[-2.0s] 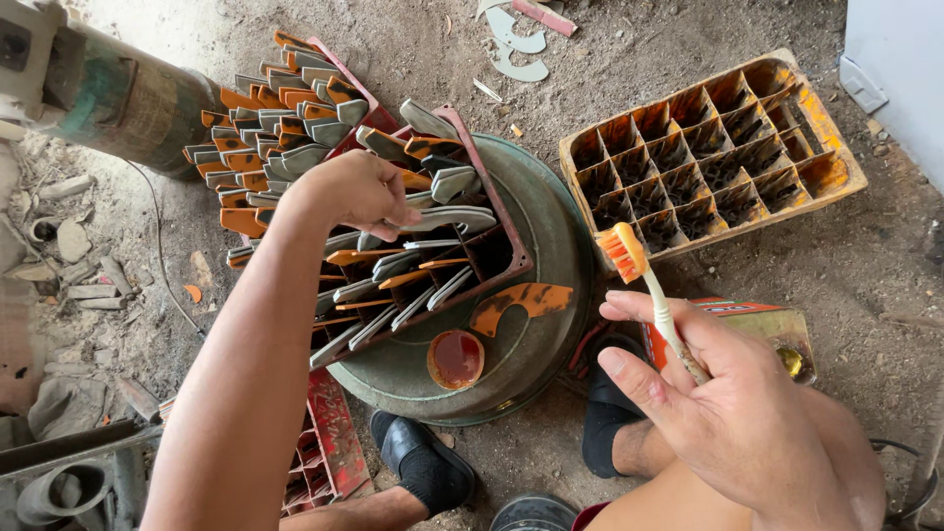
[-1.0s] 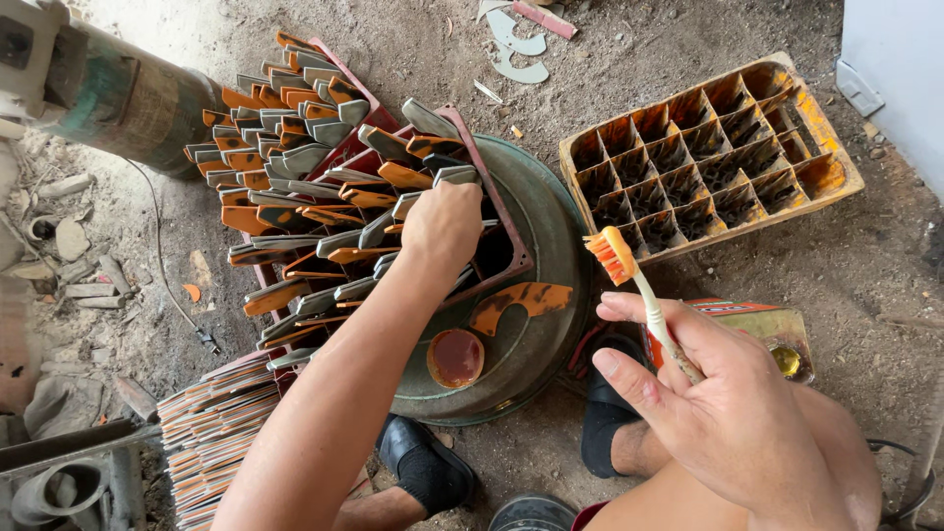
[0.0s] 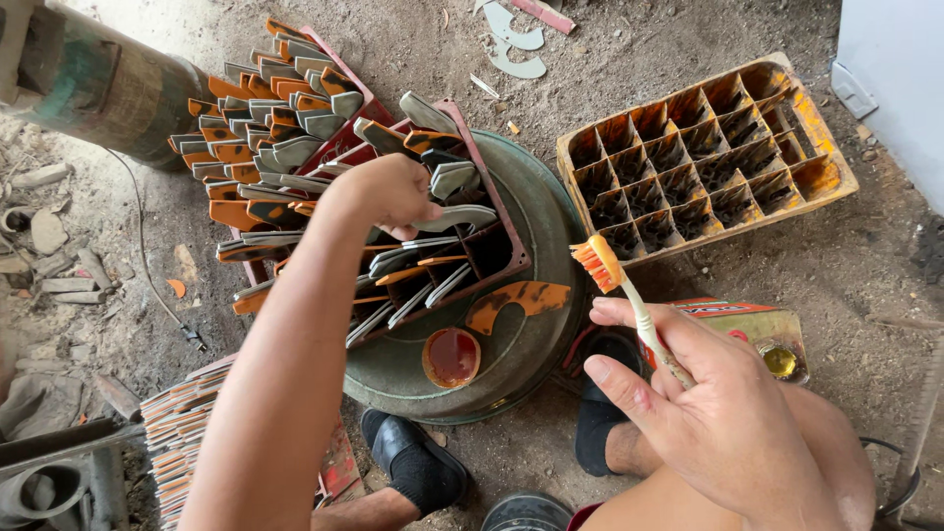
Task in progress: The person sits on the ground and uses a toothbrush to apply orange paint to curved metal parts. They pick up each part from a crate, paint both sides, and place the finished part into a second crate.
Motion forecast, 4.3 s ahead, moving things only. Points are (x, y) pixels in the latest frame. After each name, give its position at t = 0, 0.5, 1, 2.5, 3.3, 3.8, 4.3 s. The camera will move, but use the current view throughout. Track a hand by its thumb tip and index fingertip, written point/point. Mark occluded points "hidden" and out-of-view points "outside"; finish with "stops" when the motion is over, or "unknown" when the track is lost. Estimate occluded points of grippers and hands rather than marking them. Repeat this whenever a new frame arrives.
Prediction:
white toothbrush with orange-stained bristles: (640, 313) (633, 311) (630, 316) (620, 324) (626, 318) (641, 307) (635, 310)
gray curved metal part: (451, 215) (480, 216) stops
left hand: (436, 213)/(418, 213) (460, 202)/(458, 192) (459, 217)/(440, 199) (450, 225)/(449, 214) (449, 219)/(452, 207) (479, 231)/(460, 214) (490, 227)/(463, 218)

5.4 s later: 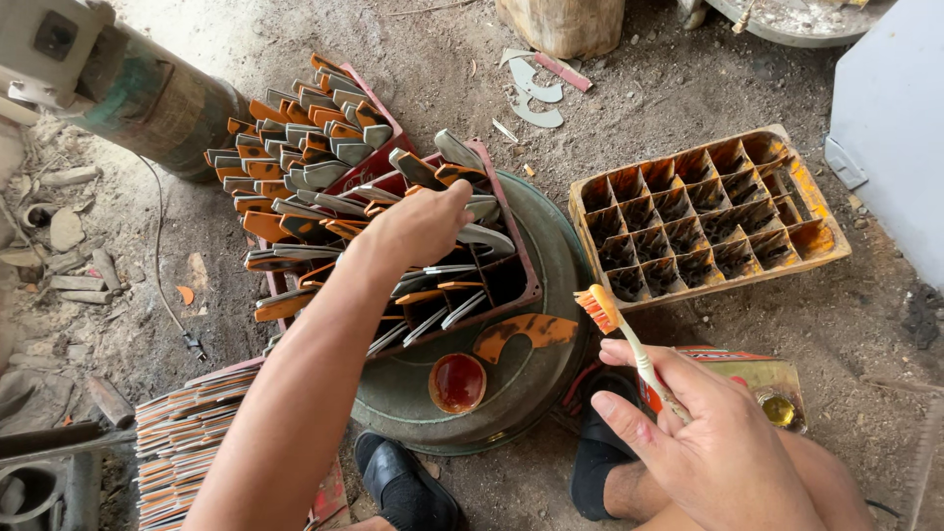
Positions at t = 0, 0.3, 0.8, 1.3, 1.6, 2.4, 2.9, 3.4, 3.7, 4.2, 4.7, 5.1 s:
white toothbrush with orange-stained bristles: (640, 355) (635, 354) (629, 356) (624, 355) (625, 351) (628, 359) (628, 361) (632, 362) (648, 354) (636, 316) (496, 385) (477, 408)
orange curved metal part with dark patches: (527, 324) (527, 324) (527, 324) (527, 324) (527, 324) (527, 324) (527, 324) (527, 324) (536, 331) (555, 356) (383, 517) (338, 509)
gray curved metal part: (475, 235) (469, 225) (473, 236) (495, 251) (502, 252) (473, 235) (487, 245) stops
left hand: (469, 215)/(455, 204) (436, 204)/(423, 199) (451, 225)/(452, 216) (479, 236)/(482, 238) (481, 237)/(480, 244) (453, 227)/(448, 222) (478, 241)/(453, 237) (494, 227)/(475, 215) (548, 339)/(546, 340) (552, 374)/(551, 352) outside/(391, 515) outside/(352, 485)
right hand: (603, 408)/(615, 351) (601, 407)/(613, 350) (591, 403)/(601, 344) (594, 406)/(608, 349) (597, 404)/(611, 349) (594, 406)/(609, 350) (602, 412)/(614, 353) (601, 408)/(613, 351) (617, 407)/(626, 352) (635, 359)/(633, 325) (500, 399)/(493, 380) (477, 413)/(476, 399)

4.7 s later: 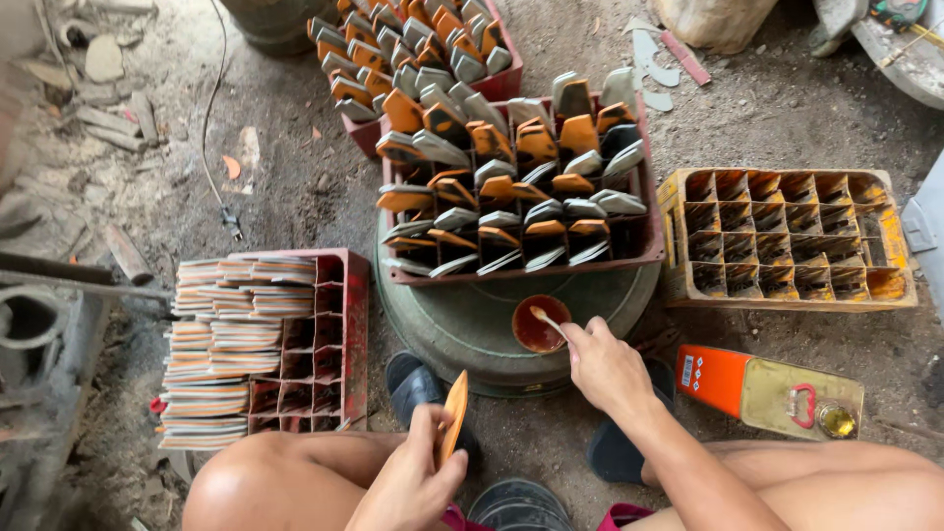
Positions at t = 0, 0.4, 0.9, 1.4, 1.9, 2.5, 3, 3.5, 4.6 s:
white toothbrush with orange-stained bristles: (568, 333) (542, 351) (540, 365) (599, 334) (525, 319) (469, 368) (519, 321) (530, 341) (496, 362)
orange curved metal part with dark patches: (453, 417) (415, 396) (360, 355) (378, 354) (424, 349) (423, 345) (426, 345) (416, 343) (418, 355)
left hand: (464, 450)/(449, 422) (428, 423)/(426, 381) (374, 395)/(380, 362) (395, 393)/(400, 376) (430, 397)/(439, 375) (432, 399)/(439, 373) (424, 405)/(432, 384) (417, 401)/(426, 387) (418, 413)/(439, 398)
right hand: (570, 346)/(563, 329) (542, 354)/(541, 343) (549, 373)/(544, 358) (615, 355)/(588, 332) (521, 357)/(511, 319) (487, 389)/(469, 349) (525, 346)/(516, 307) (541, 371)/(521, 336) (516, 388)/(494, 353)

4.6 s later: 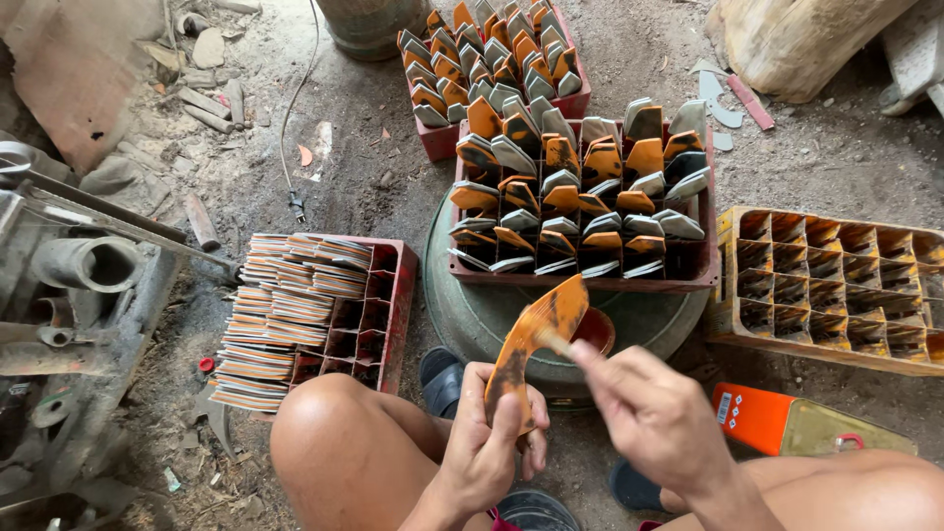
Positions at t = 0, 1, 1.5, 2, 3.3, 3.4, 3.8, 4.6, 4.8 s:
white toothbrush with orange-stained bristles: (581, 357) (579, 342) (566, 371) (553, 366) (587, 366) (589, 366) (707, 344) (608, 302) (677, 222)
orange curved metal part with dark patches: (525, 336) (510, 351) (506, 341) (499, 339) (519, 277) (519, 273) (536, 277) (562, 264) (557, 259)
left hand: (501, 398)/(514, 387) (443, 423)/(499, 387) (444, 419)/(496, 387) (442, 399)/(482, 391) (499, 324)/(488, 272) (501, 323)/(487, 274) (523, 324)/(498, 281) (548, 314)/(520, 269) (542, 308)/(518, 265)
right hand: (598, 386)/(582, 347) (590, 386)/(572, 345) (573, 400)/(558, 351) (577, 398)/(562, 352) (594, 376)/(593, 362) (592, 379)/(590, 366) (731, 361)/(694, 334) (650, 322)/(613, 282) (682, 264)/(664, 222)

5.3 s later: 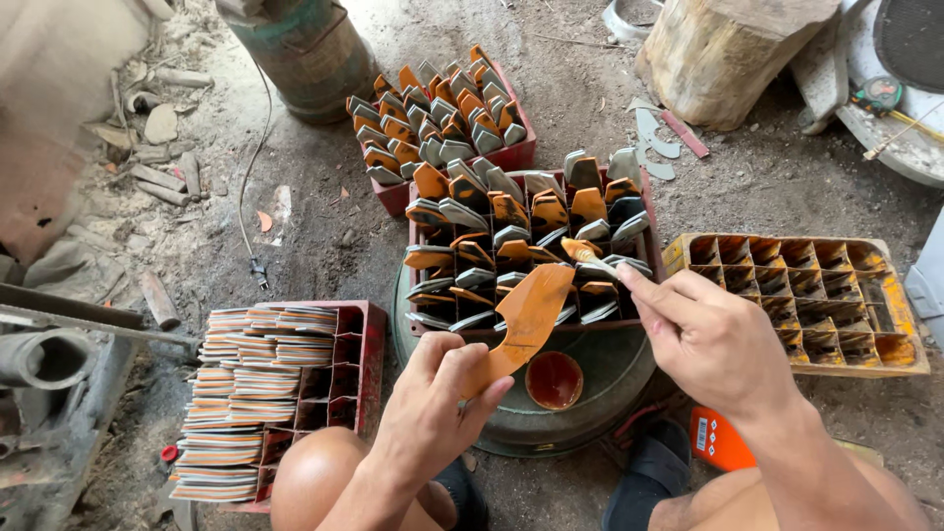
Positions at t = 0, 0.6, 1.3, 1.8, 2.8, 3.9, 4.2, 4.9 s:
white toothbrush with orange-stained bristles: (622, 276) (568, 321) (569, 319) (518, 378) (577, 316) (579, 433) (564, 376) (572, 342)
orange curved metal part with dark patches: (524, 335) (520, 331) (504, 324) (504, 321) (520, 333) (521, 383) (513, 341) (528, 384)
left hand: (506, 386)/(482, 347) (508, 379)/(482, 339) (501, 383)/(456, 318) (459, 376)/(434, 304) (461, 393)/(471, 345) (461, 403)/(478, 316) (505, 400)/(471, 306) (533, 429)/(558, 382)
right hand: (642, 308)/(621, 270) (588, 359)/(557, 312) (593, 355)/(561, 312) (556, 409)/(516, 368) (603, 344)/(575, 305) (541, 432)/(563, 405) (538, 400)/(577, 385) (583, 348)/(557, 320)

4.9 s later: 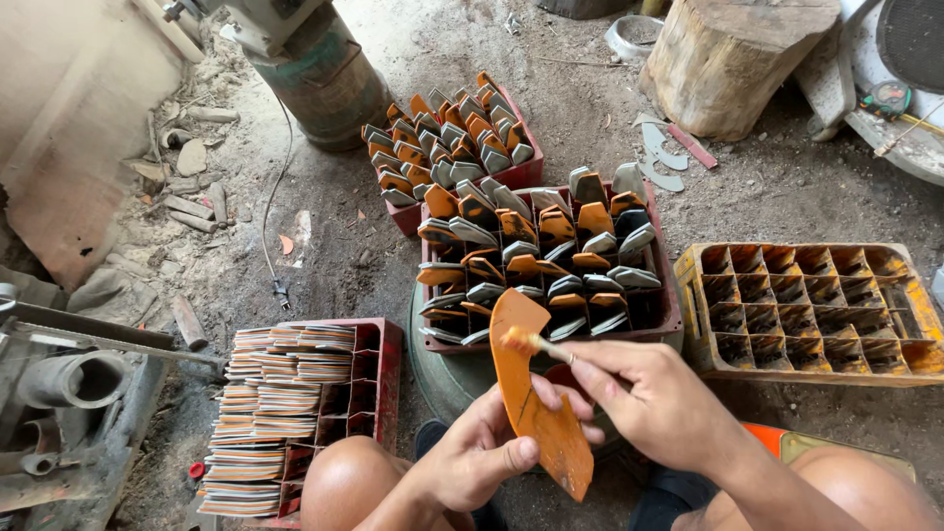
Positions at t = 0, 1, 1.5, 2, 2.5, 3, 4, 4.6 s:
white toothbrush with orange-stained bristles: (569, 358) (575, 364) (590, 318) (579, 356) (590, 325) (597, 351) (594, 331) (592, 335)
orange curved metal part with dark patches: (525, 401) (533, 424) (518, 411) (504, 410) (497, 408) (523, 373) (533, 374) (536, 387)
left hand: (530, 446)/(556, 399) (531, 479)/(560, 430) (527, 474)/(554, 429) (513, 468)/(537, 415) (508, 473)/(536, 421) (492, 421)/(499, 377) (476, 424)/(501, 373) (477, 434)/(505, 386)
right hand: (580, 364)/(555, 337) (592, 379)/(574, 345) (595, 349)/(587, 312) (591, 374)/(577, 335) (595, 358)/(587, 319) (622, 375)/(597, 344) (612, 359)/(593, 333) (611, 356)/(595, 336)

